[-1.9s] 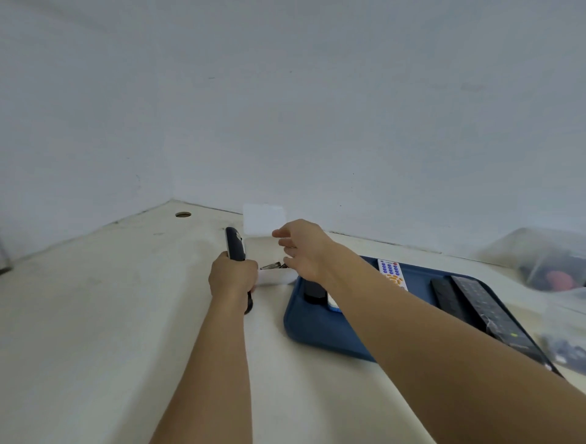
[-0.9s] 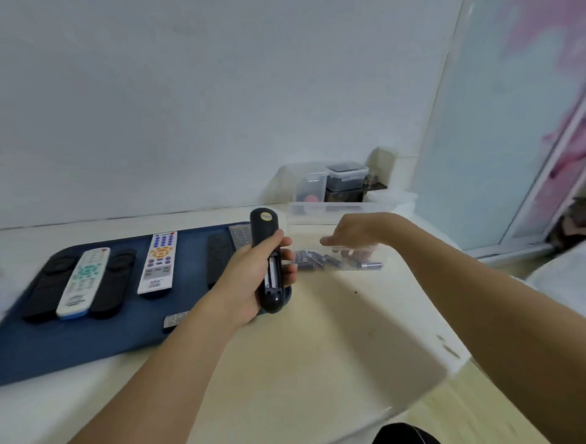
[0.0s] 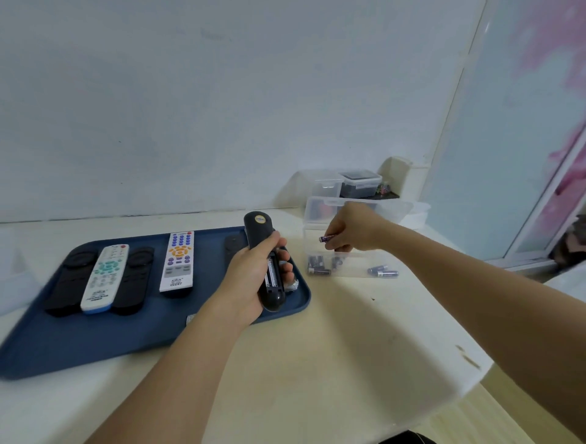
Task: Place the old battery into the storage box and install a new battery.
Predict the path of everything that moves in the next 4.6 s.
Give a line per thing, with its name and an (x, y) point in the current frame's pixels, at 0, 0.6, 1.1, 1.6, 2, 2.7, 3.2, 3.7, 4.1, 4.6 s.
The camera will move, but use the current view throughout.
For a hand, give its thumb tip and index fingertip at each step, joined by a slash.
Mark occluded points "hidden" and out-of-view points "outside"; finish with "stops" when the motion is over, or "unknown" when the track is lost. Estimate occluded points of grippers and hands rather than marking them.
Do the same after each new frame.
rounded black remote with grey button face: (266, 261) (213, 244) (174, 262) (186, 265) (179, 266) (192, 259) (186, 252) (189, 250) (173, 243) (178, 243)
purple battery: (327, 239) (231, 236) (187, 252) (192, 261) (176, 275) (186, 273) (182, 260) (185, 261) (175, 253) hidden
purple battery: hidden (247, 211) (199, 225) (203, 231) (180, 253) (196, 251) (216, 217) (205, 224) (179, 253) (180, 257)
left hand: (283, 234)/(289, 245) (220, 218)/(236, 222) (194, 245)/(200, 246) (196, 232)/(214, 242) (181, 228)/(209, 241) (195, 240)/(221, 246) (187, 239)/(205, 235) (190, 239)/(209, 233) (176, 233)/(188, 226) (183, 242)/(194, 227)
right hand: (330, 245)/(330, 243) (237, 221)/(234, 217) (191, 230)/(190, 230) (194, 239)/(187, 238) (172, 258)/(164, 256) (184, 258)/(179, 253) (205, 220)/(199, 230) (199, 227)/(202, 222) (185, 259)/(184, 249) (184, 262)/(180, 254)

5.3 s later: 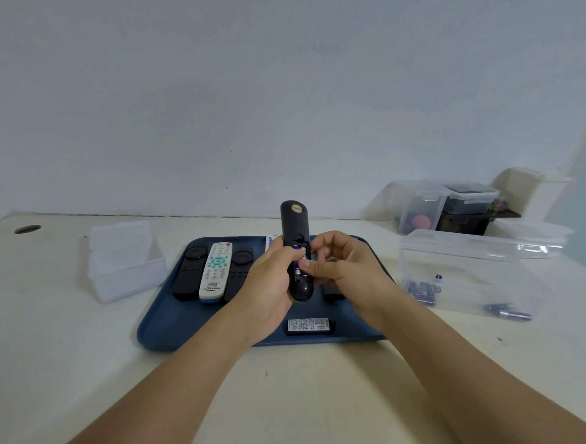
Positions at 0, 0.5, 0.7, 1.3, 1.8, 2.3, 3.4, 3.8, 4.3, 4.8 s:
rounded black remote with grey button face: (298, 250) (303, 243) (295, 241) (269, 237) (290, 240) (291, 238) (305, 258) (297, 259) (305, 243) (304, 246)
battery cover with white label: (309, 326) (309, 326) (309, 326) (310, 268) (307, 255) (306, 257) (311, 270) (302, 273) (297, 259) hidden
purple battery: hidden (299, 254) (292, 250) (270, 247) hidden hidden hidden hidden hidden hidden
purple battery: (300, 257) (307, 255) (300, 250) (279, 246) hidden hidden hidden hidden hidden hidden
left hand: (305, 258)/(314, 242) (306, 278)/(318, 230) (301, 271)/(309, 227) (259, 228)/(280, 218) (288, 232)/(305, 224) (292, 229)/(305, 218) (308, 242)/(326, 241) (299, 244)/(315, 238) (312, 240)/(325, 230) (292, 224)/(313, 225)
right hand: (301, 267)/(309, 252) (343, 247)/(338, 262) (335, 267)/(324, 279) (308, 271)/(319, 282) (302, 252)/(302, 259) (304, 253)/(295, 257) (317, 246)/(309, 241) (299, 270)/(299, 253) (339, 216)/(337, 205) (304, 265)/(299, 261)

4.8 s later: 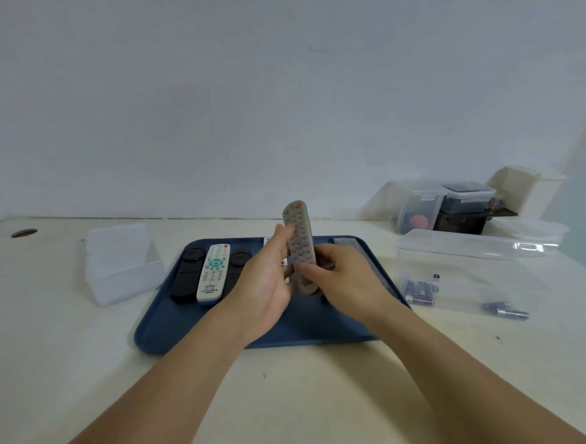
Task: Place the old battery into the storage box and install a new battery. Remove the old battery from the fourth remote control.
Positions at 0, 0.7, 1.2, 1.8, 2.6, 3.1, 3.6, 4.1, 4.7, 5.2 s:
rounded black remote with grey button face: (300, 246) (306, 272) (319, 285) stops
long white remote with colorful buttons and dark back: (275, 253) (281, 263) (277, 223) (273, 259) (286, 300) (284, 292) (292, 295) (296, 301) (297, 294) (297, 294)
plain dark battery cover: hidden hidden hidden (255, 216) (324, 232) (340, 278) stops
blue and yellow battery: hidden hidden hidden hidden hidden (292, 243) (310, 244) (330, 247) (353, 251) hidden
blue and yellow battery: hidden hidden hidden hidden hidden (300, 245) (316, 246) (315, 246) (314, 246) (318, 252)
left hand: (288, 225)/(310, 226) (304, 286)/(284, 265) (255, 235)/(275, 238) (266, 221)/(274, 229) (316, 243)/(314, 265) (293, 238)/(308, 258) (303, 246)/(318, 264) (319, 256)/(322, 263) (310, 240)/(321, 257) (301, 236)/(327, 262)
right hand: (302, 265)/(297, 262) (308, 278)/(324, 277) (316, 236)/(319, 254) (287, 273)/(288, 294) (324, 227)/(326, 227) (350, 229)/(353, 216) (308, 252)/(318, 226) (319, 236)/(319, 230) (347, 238)/(340, 228) (319, 238)/(321, 234)

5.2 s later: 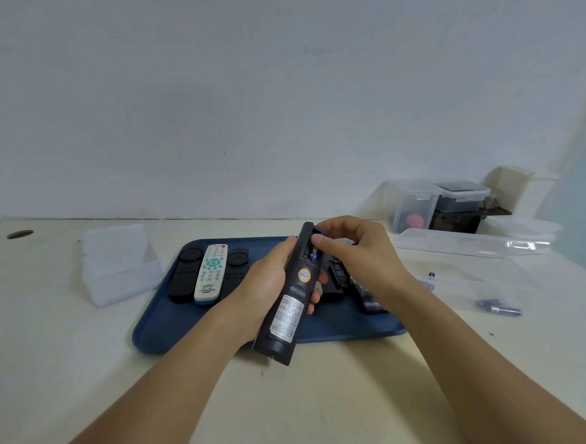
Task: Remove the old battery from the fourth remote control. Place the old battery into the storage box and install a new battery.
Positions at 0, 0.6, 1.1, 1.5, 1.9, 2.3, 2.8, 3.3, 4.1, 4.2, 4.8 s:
long white remote with colorful buttons and dark back: (294, 293) (281, 241) (281, 237) (275, 233) (277, 232) (278, 237) (178, 193) (75, 243) (91, 233) (74, 224) (384, 234)
blue and yellow battery: hidden hidden (304, 271) (298, 257) (298, 256) (299, 266) (301, 277) (144, 239) hidden hidden hidden
blue and yellow battery: (314, 251) (275, 270) hidden hidden hidden hidden (296, 262) (151, 233) hidden hidden hidden
left hand: (298, 236)/(324, 262) (271, 225)/(294, 236) (271, 223)/(302, 231) (270, 224)/(288, 222) (271, 225)/(289, 220) (274, 232)/(286, 221) (194, 201)/(171, 184) (86, 276)/(76, 260) (98, 273)/(78, 248) (101, 260)/(65, 241) (416, 257)/(400, 247)
right hand: (316, 237)/(317, 233) (271, 265)/(286, 292) (279, 259)/(289, 251) (276, 247)/(277, 242) (277, 244)/(274, 238) (290, 246)/(282, 240) (275, 248)/(273, 248) (149, 222)/(128, 214) (211, 222)/(209, 232) (263, 229)/(262, 239) (498, 263)/(479, 255)

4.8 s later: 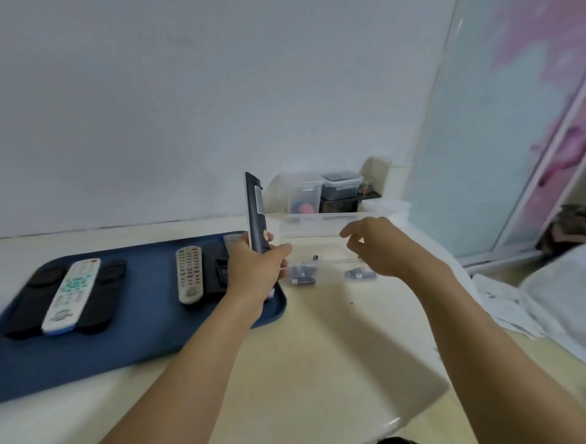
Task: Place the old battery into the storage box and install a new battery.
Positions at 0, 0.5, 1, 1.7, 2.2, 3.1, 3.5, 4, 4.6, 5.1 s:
long white remote with colorful buttons and dark back: (258, 229) (267, 226) (261, 225) (261, 219) (267, 220) (260, 221) (226, 214) (110, 261) (128, 253) (125, 258)
large clear battery box with hinged lid: (331, 252) (331, 252) (340, 261) (337, 258) (331, 263) stops
purple battery: hidden hidden hidden hidden hidden (346, 249) (287, 220) (134, 235) (141, 269) (124, 292)
purple battery: hidden hidden hidden hidden hidden hidden (299, 279) (176, 289) (200, 290) (201, 281)
left hand: (288, 247)/(272, 240) (303, 262)/(279, 244) (301, 254)/(276, 236) (292, 240)/(281, 235) (289, 244)/(282, 238) (281, 244)/(274, 238) (264, 237)/(246, 229) (90, 242)/(148, 253) (113, 241)/(156, 243) (106, 235)/(148, 244)
right hand: (354, 243)/(343, 237) (354, 273)/(347, 225) (352, 287)/(340, 234) (369, 272)/(348, 251) (356, 288)/(370, 291) (350, 238)/(362, 263) (289, 199)/(276, 220) (142, 227)/(138, 235) (145, 254)/(158, 254) (120, 276)/(120, 272)

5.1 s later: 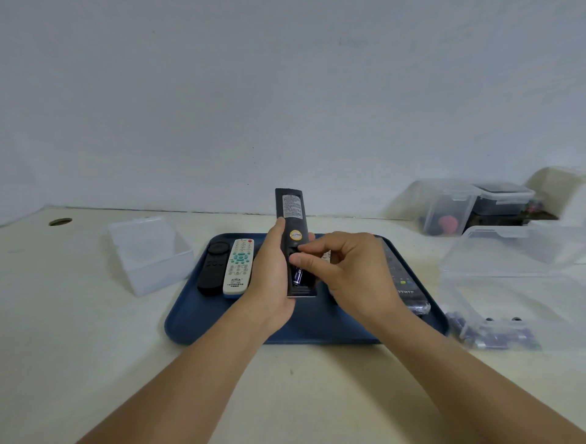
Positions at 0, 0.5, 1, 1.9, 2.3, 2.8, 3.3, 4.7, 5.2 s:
long white remote with colorful buttons and dark back: (296, 243) (283, 246) (315, 251) (279, 238) (278, 237) (288, 236) (304, 240) (303, 257) (291, 231)
plain dark battery cover: hidden hidden hidden hidden hidden hidden hidden (359, 237) (308, 240)
purple battery: (299, 274) (305, 279) (312, 285) (288, 269) (288, 260) (294, 263) (312, 261) (300, 279) (301, 258)
purple battery: (364, 280) (360, 272) (355, 266) (308, 236) (299, 255) (302, 260) (319, 259) (308, 280) (309, 257)
left hand: (284, 219)/(316, 233) (270, 219)/(302, 232) (349, 259)/(336, 244) (299, 224)/(298, 225) (282, 223)/(288, 228) (297, 229)/(304, 229) (322, 238)/(330, 231) (296, 228)/(320, 247) (282, 221)/(308, 222)
right hand: (296, 258)/(297, 255) (283, 265)/(274, 252) (391, 218)/(367, 216) (318, 239)/(316, 232) (304, 265)/(301, 267) (301, 279)/(301, 262) (334, 230)/(326, 234) (333, 252)/(334, 237) (321, 235)/(319, 238)

